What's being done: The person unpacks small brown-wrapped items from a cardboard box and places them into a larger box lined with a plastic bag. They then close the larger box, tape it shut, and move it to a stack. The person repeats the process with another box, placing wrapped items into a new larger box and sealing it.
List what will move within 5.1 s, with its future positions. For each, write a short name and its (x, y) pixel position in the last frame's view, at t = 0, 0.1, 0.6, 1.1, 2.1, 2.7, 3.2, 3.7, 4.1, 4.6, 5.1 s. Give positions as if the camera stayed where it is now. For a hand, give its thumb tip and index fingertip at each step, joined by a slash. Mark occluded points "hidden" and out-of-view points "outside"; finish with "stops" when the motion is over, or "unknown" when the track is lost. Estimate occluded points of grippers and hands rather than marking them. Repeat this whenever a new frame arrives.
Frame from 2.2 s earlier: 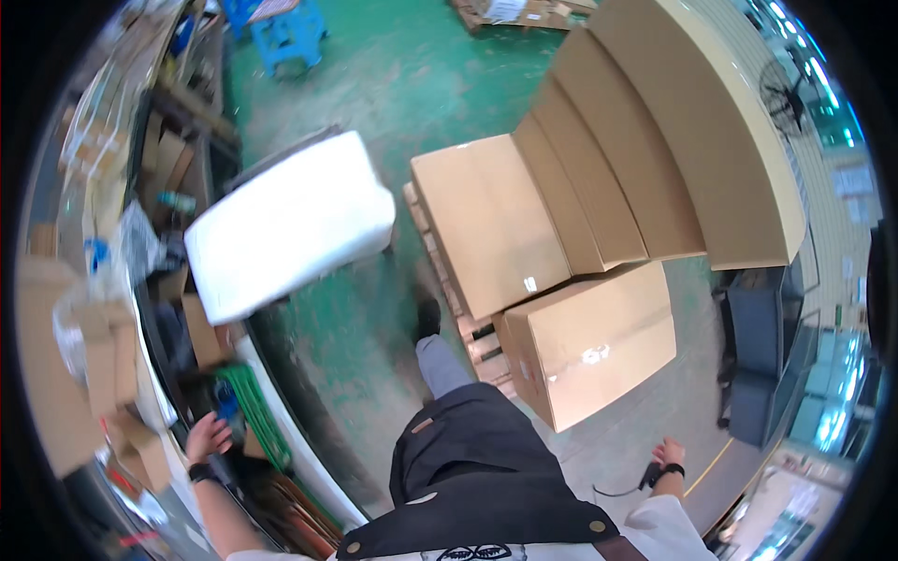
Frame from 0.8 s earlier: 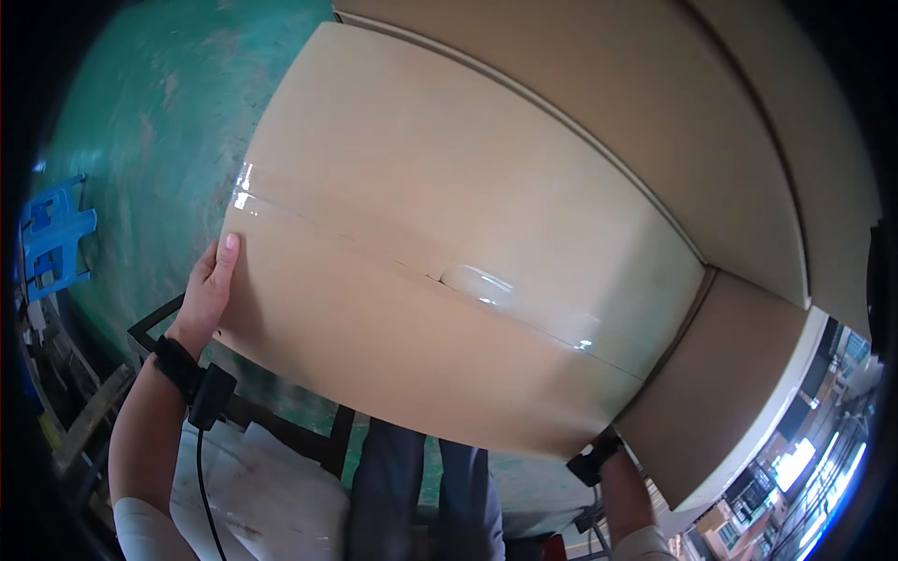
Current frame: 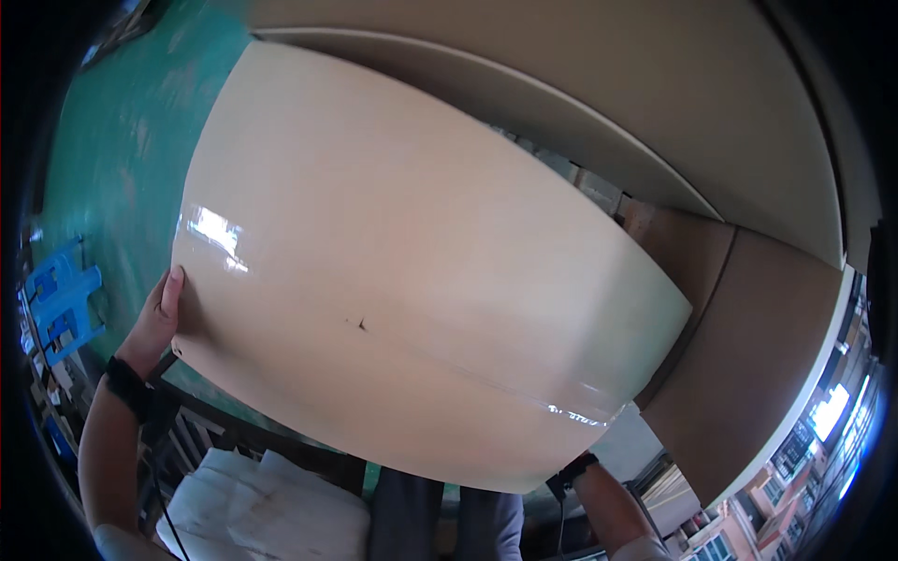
large taped cardboard carton: (414, 280) (413, 275) (426, 307) (419, 398) outside outside outside stops
left hand: (176, 265)/(196, 266) (180, 206)/(205, 219) (185, 193)/(203, 222) (69, 324)/(117, 342) outside outside outside outside outside outside outside
right hand: (581, 397)/(563, 392) (583, 395)/(565, 390) (592, 365)/(573, 362) (612, 377)/(589, 374) outside outside unknown

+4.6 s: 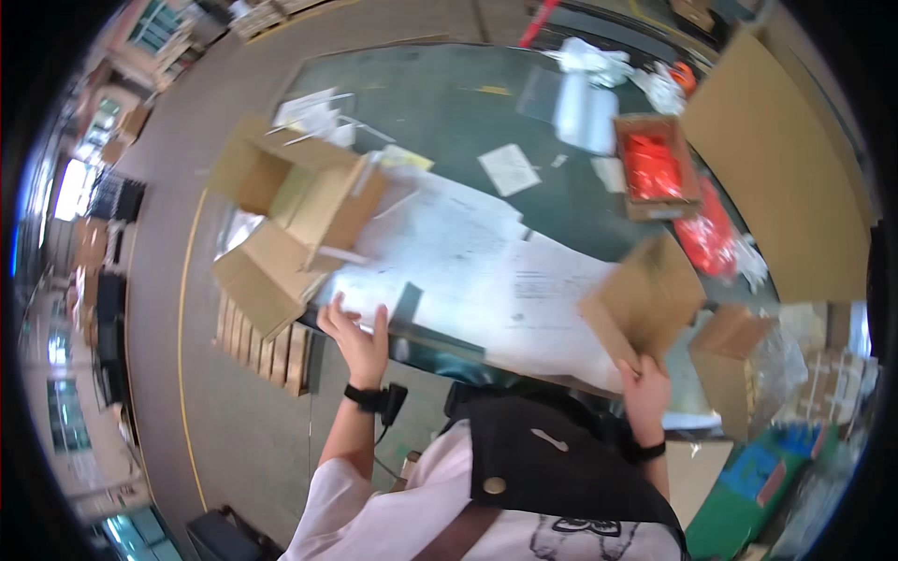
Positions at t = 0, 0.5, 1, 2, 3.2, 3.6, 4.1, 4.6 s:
small empty cardboard box: (643, 302) (649, 312) (655, 318) (667, 299) stops
open cardboard box with spread flaps: (295, 210) (279, 169) (307, 140) (346, 148) stops
box of brown-wrapped items: (744, 367) (744, 367) (744, 367) (744, 367) (734, 360) (736, 362) (739, 347) (737, 353)
utility knife: hidden hidden hidden hidden hidden (754, 391) (755, 398) outside
bubble wrap sheet: (745, 408) (745, 408) (745, 408) (745, 408) (745, 408) (721, 420) (743, 417) (743, 417)
left hand: (381, 312)/(342, 293) (257, 191)/(258, 190) (285, 155)/(289, 156) (461, 329)/(459, 326) (730, 323)/(721, 321) (728, 330)/(725, 325) (736, 318)/(733, 316) (682, 427)/(690, 408)
right hand: (623, 364)/(635, 369) (630, 373)/(640, 376) (632, 372)/(642, 379) (592, 410)/(593, 395) (706, 416)/(721, 393) (734, 405)/(723, 414) (754, 397)/(754, 399) outside

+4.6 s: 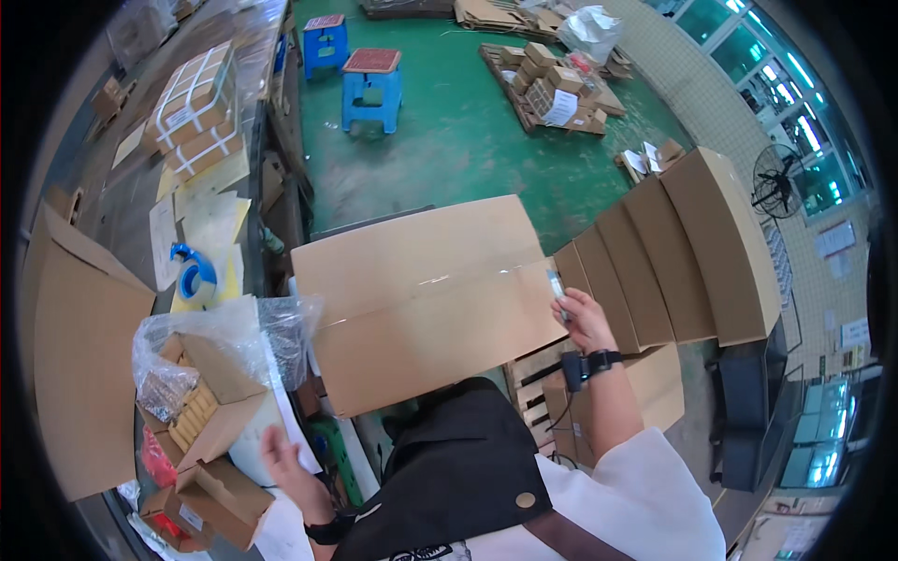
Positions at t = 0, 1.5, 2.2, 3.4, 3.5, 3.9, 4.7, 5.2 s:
utility knife: (557, 292) (515, 232) (314, 342) (325, 334) (340, 326) (497, 279) (406, 329) (266, 453)
left hand: (281, 441)/(266, 425) (287, 315)/(280, 313) (345, 356)/(326, 361) (327, 342)/(334, 351) (325, 342)/(333, 352) (318, 332)/(315, 343) (445, 339)/(447, 329) (264, 450)/(273, 435)
right hand: (562, 295)/(560, 289) (527, 232)/(517, 233) (314, 328)/(313, 340) (347, 331)/(329, 325) (368, 324)/(351, 319) (518, 283)/(500, 277) (433, 323)/(428, 325) (330, 448)/(325, 445)

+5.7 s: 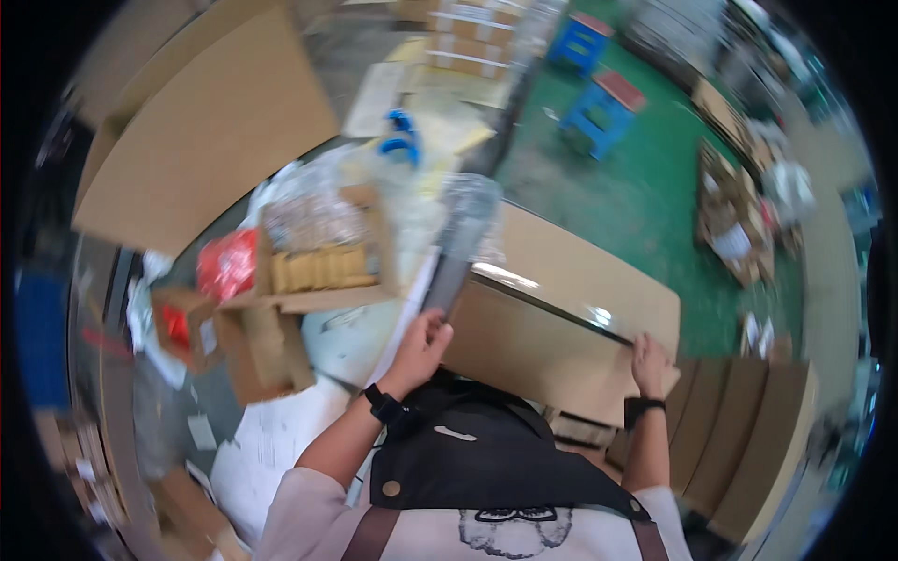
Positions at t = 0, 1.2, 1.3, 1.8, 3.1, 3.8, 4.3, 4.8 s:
large taped cardboard carton: (554, 316) (570, 360) (576, 366) (548, 367) (543, 340) stops
small empty cardboard box: (264, 351) (264, 351) (264, 351) (264, 351) (345, 361) (436, 431) (366, 457) (268, 473)
left hand: (447, 330)/(441, 316) (466, 407)/(472, 397) (458, 414)/(474, 407) (429, 443)/(453, 419) (336, 482)/(327, 463) (446, 543)/(436, 530) (317, 549)/(318, 527) (266, 558)/(272, 550)
right hand: (637, 341)/(645, 339) (611, 445)/(601, 436) (605, 456)/(598, 445) (555, 482)/(557, 452) (359, 482)/(340, 446) (452, 543)/(464, 515) (394, 433)/(404, 441) (267, 529)/(244, 514)

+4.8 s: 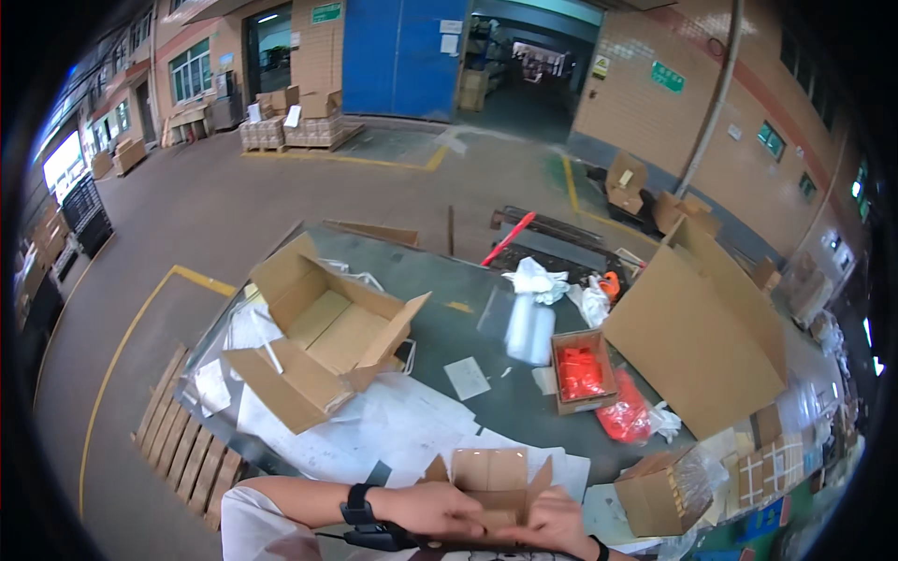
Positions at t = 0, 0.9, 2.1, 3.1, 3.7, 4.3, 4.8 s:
small empty cardboard box: (488, 484) (458, 410) (545, 340) hidden hidden hidden hidden
left hand: (475, 531)/(461, 525) (399, 465)/(398, 459) (519, 375)/(530, 371) (536, 553)/(542, 551) outside outside outside
right hand: (511, 526)/(540, 509) (599, 362)/(598, 352) (566, 370)/(563, 329) outside outside outside outside

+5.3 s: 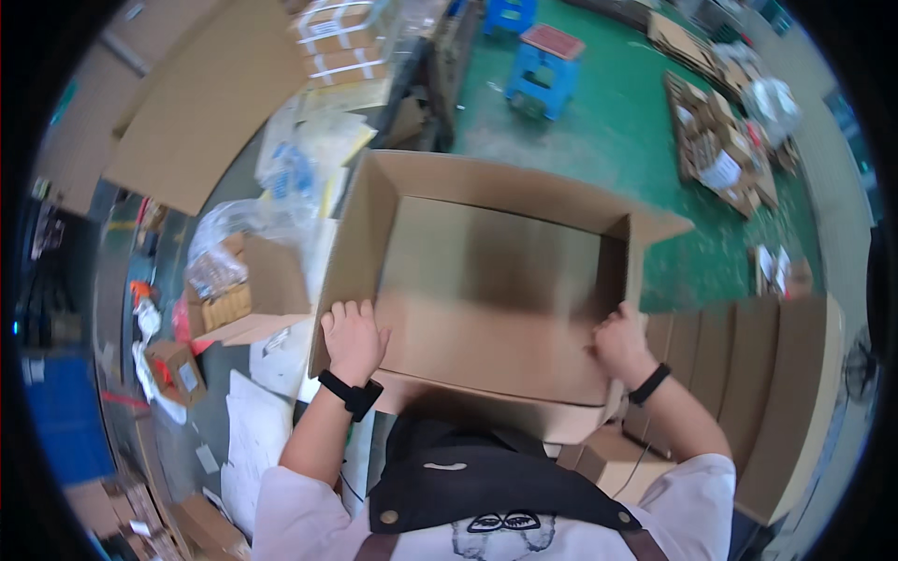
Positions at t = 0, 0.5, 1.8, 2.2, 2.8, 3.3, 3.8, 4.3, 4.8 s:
large taped cardboard carton: (491, 297) (516, 301) stops
flat cardboard cover sheet: (491, 302) (510, 298) (224, 221) stops
clear plastic liner bag: hidden hidden (520, 312) (505, 296) (496, 276) (539, 327) (524, 358) (509, 321) (509, 321)
left hand: (389, 331)/(369, 307) (403, 308)/(370, 304) (455, 389)/(465, 397) (486, 327)/(481, 306) (474, 315)/(456, 283) (338, 416)/(350, 395) (383, 490)/(366, 469) (409, 171)/(368, 127) (455, 305)/(440, 280)
right hand: (590, 351)/(606, 345) (607, 353)/(635, 335) (612, 346)/(603, 349) (531, 281)/(535, 277) (533, 324)/(555, 283) (622, 382)/(627, 342) (668, 512)/(658, 489) (713, 242)/(737, 213) (551, 320)/(556, 304)

